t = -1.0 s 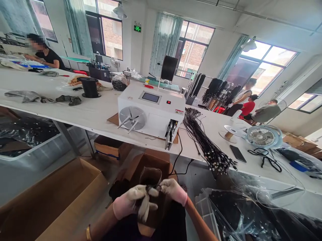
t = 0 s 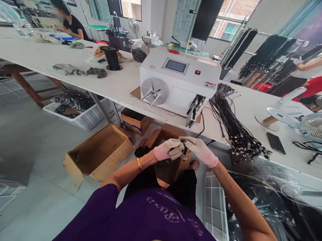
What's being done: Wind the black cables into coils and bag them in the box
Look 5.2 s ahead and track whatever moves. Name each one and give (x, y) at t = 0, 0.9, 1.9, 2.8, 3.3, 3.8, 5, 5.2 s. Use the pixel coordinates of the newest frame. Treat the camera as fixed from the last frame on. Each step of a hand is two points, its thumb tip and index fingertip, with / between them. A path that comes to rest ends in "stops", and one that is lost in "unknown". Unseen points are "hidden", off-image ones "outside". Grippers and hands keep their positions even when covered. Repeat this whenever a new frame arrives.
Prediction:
black cable: (184, 147) (179, 149) (191, 132) (196, 110) (196, 110) (186, 132) (174, 154) hidden
left hand: (182, 141)/(182, 149) (182, 147)/(177, 155) (190, 132)/(187, 131) (190, 111)/(192, 111) (191, 110)/(194, 109) (187, 127)/(190, 132) (180, 149)/(178, 153) (187, 149)/(186, 154)
right hand: (185, 141)/(179, 138) (182, 150)/(180, 144) (195, 132)/(191, 131) (201, 109)/(199, 110) (201, 108)/(200, 110) (192, 129)/(191, 127) (224, 135)/(226, 135) (223, 136)/(223, 136)

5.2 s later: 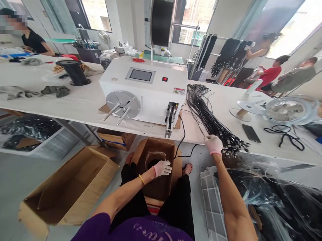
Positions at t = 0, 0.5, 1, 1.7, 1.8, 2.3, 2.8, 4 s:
black cable: (200, 127) (183, 160) (164, 179) (136, 162) (148, 176) (156, 167) (154, 164) (153, 174)
left hand: (172, 160)/(172, 165) (192, 190)/(184, 194) (147, 183)/(155, 177) (138, 169)/(147, 160) (145, 181)/(153, 173) (159, 171)/(158, 171) (152, 161)/(156, 169) (153, 167)/(150, 175)
right hand: (203, 138)/(204, 138) (180, 177)/(176, 177) (158, 179)/(157, 179) (149, 182)/(150, 186) (151, 178)/(152, 181) (162, 166)/(163, 168) (158, 161)/(157, 152) (165, 165)/(158, 166)

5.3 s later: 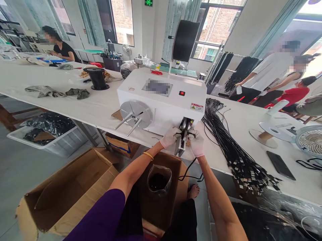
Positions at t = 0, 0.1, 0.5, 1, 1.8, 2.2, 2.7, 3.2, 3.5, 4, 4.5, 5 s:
black cable: (185, 133) (184, 133) (183, 136) (163, 188) (160, 225) hidden hidden hidden hidden hidden hidden hidden
black cable: hidden hidden hidden hidden hidden (204, 159) (194, 206) (164, 240) (158, 240) (156, 218) (156, 198) (163, 206)
left hand: (179, 133)/(181, 136) (179, 133)/(181, 135) (179, 137)/(182, 136) (167, 181)/(170, 190) (171, 212)/(170, 219) unknown
right hand: (189, 134)/(188, 133) (189, 134)/(189, 133) (188, 135)/(189, 136) (170, 180)/(166, 173) (159, 225)/(161, 209) (202, 175)/(203, 175) (192, 195)/(188, 185) (168, 223)/(164, 225) outside (163, 212)/(160, 214) (172, 192)/(169, 192) (175, 201)/(168, 194)

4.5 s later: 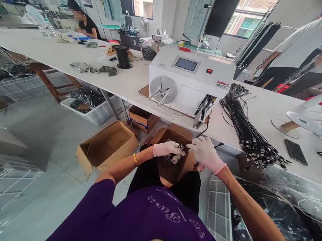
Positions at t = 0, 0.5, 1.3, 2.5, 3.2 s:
black cable: (180, 149) (186, 154) (188, 154) (205, 115) (205, 111)
left hand: (184, 154)/(183, 157) (189, 153)/(186, 157) (192, 151)/(192, 158) (201, 115)/(202, 114) unknown
right hand: (192, 148)/(189, 149) (194, 153)/(188, 150) (192, 148)/(192, 152) (212, 116)/(207, 115) (209, 112)/(207, 112)

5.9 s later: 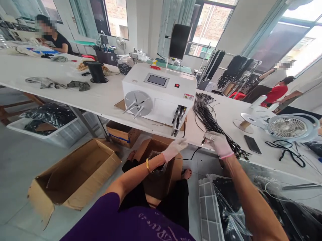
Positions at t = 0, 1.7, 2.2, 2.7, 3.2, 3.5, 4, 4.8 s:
black cable: (202, 139) (149, 156) (164, 153) (164, 161) (164, 157) (165, 157) (174, 133) (180, 118)
left hand: (189, 146)/(187, 142) (150, 147)/(156, 143) (164, 153)/(165, 160) (162, 153)/(161, 159) (165, 154)/(165, 161) (167, 156)/(167, 160) (171, 133)/(172, 132) (175, 119)/(177, 120)
right hand: (203, 134)/(204, 135) (165, 167)/(161, 168) (168, 151)/(164, 147) (164, 155)/(167, 161) (167, 158)/(166, 153) (178, 155)/(169, 157) (183, 136)/(176, 134) (184, 118)/(182, 118)

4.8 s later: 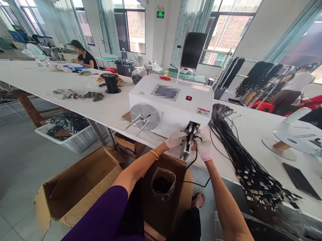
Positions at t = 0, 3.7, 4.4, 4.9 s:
black cable: hidden (160, 214) (152, 189) (167, 197)
right hand: (196, 138)/(194, 136) (164, 222)/(165, 227) (167, 206)/(164, 206) (170, 190)/(166, 184)

